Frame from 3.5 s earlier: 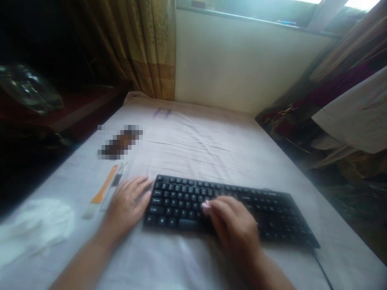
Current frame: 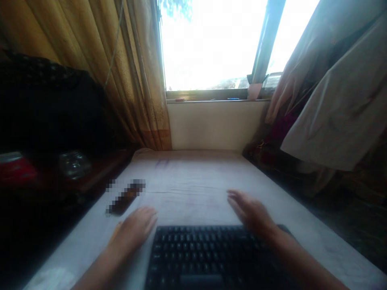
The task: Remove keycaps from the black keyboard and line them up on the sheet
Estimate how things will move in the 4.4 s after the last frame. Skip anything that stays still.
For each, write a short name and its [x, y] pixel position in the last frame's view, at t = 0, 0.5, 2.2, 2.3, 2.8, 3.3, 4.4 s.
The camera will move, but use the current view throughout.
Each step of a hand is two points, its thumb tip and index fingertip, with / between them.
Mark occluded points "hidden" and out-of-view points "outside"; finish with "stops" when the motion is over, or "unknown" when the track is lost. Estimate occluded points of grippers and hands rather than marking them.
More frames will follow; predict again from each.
left hand: [154, 218]/[157, 213] [166, 185]/[165, 180] [136, 227]/[139, 207] [134, 241]/[135, 220] [135, 246]/[137, 224] [134, 254]/[137, 233] [154, 247]/[157, 234]
right hand: [229, 199]/[225, 197] [223, 184]/[224, 181] [242, 185]/[238, 179] [243, 201]/[234, 193] [238, 266]/[225, 264] unknown

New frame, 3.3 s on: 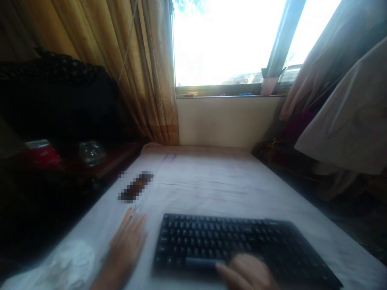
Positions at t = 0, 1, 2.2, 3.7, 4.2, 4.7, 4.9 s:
black keyboard: [237, 248] [229, 245] [207, 231] [206, 229] [210, 237] [212, 237] [214, 237]
small pinkish-white wipe: hidden hidden hidden [236, 199] [200, 209] [195, 221] [199, 222]
left hand: [143, 236]/[145, 218] [161, 232]/[163, 221] [173, 260]/[180, 238] [160, 201]/[162, 197] [160, 208]/[167, 207] [160, 204]/[167, 206] [160, 204]/[168, 207]

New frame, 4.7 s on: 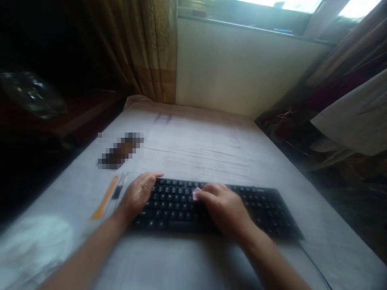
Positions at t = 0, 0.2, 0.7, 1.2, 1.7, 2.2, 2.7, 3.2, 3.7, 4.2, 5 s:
small pinkish-white wipe: [197, 194] [200, 195] [197, 205] [179, 209] [162, 189] [155, 195] [150, 191] [145, 185] [141, 207] [140, 212] [154, 200]
right hand: [201, 197]/[195, 196] [207, 200]/[199, 198] [201, 209]/[195, 211] [184, 215]/[177, 211] [169, 196]/[161, 194] [160, 198]/[153, 198] [153, 198]/[149, 196] [152, 190]/[143, 190] [145, 214]/[139, 212] [143, 216]/[141, 218] [158, 204]/[152, 202]

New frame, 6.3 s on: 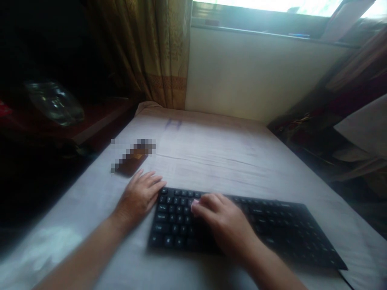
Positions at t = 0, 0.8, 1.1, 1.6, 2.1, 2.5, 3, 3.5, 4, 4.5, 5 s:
small pinkish-white wipe: [195, 205] [202, 199] [214, 201] [216, 197] [203, 196] [211, 200] [237, 202] [236, 195] [234, 201] [257, 204] [264, 204]
right hand: [200, 208]/[194, 207] [207, 203]/[200, 200] [221, 205]/[213, 201] [225, 200]/[216, 198] [208, 201]/[201, 197] [216, 204]/[209, 200] [244, 206]/[236, 204] [245, 201]/[236, 197] [240, 205]/[232, 203] [264, 209]/[255, 206] [274, 210]/[261, 206]

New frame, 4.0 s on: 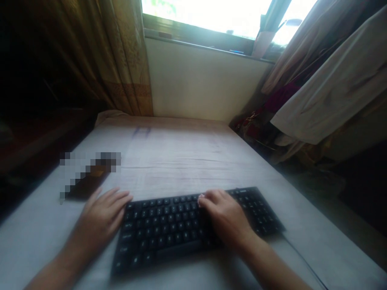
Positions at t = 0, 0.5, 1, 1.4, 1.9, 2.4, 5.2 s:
small pinkish-white wipe: [201, 200] [221, 198] [227, 196] [227, 195] [230, 205] [237, 219] [236, 215]
right hand: [206, 203]/[200, 202] [226, 200]/[220, 200] [235, 199]/[225, 198] [235, 199]/[225, 197] [234, 208]/[229, 207] [242, 222]/[235, 221] [245, 219]/[234, 218]

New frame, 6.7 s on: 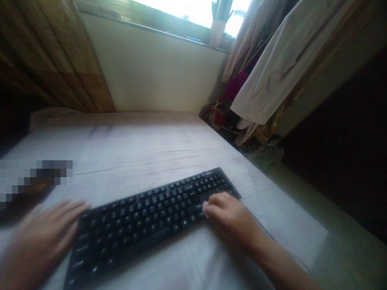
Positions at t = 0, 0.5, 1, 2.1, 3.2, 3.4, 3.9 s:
small pinkish-white wipe: [206, 209] [185, 213] [176, 219] [163, 229] [127, 246] [135, 242] [87, 269]
left hand: [75, 222]/[86, 209] [75, 224]/[87, 209] [77, 221]/[89, 209] [79, 222]/[93, 209] stops
right hand: [209, 209]/[208, 214] [192, 214]/[187, 217] [181, 222]/[176, 225] [164, 229]/[164, 234] [142, 244]/[129, 247] [145, 239]/[134, 243] [98, 270]/[93, 275]

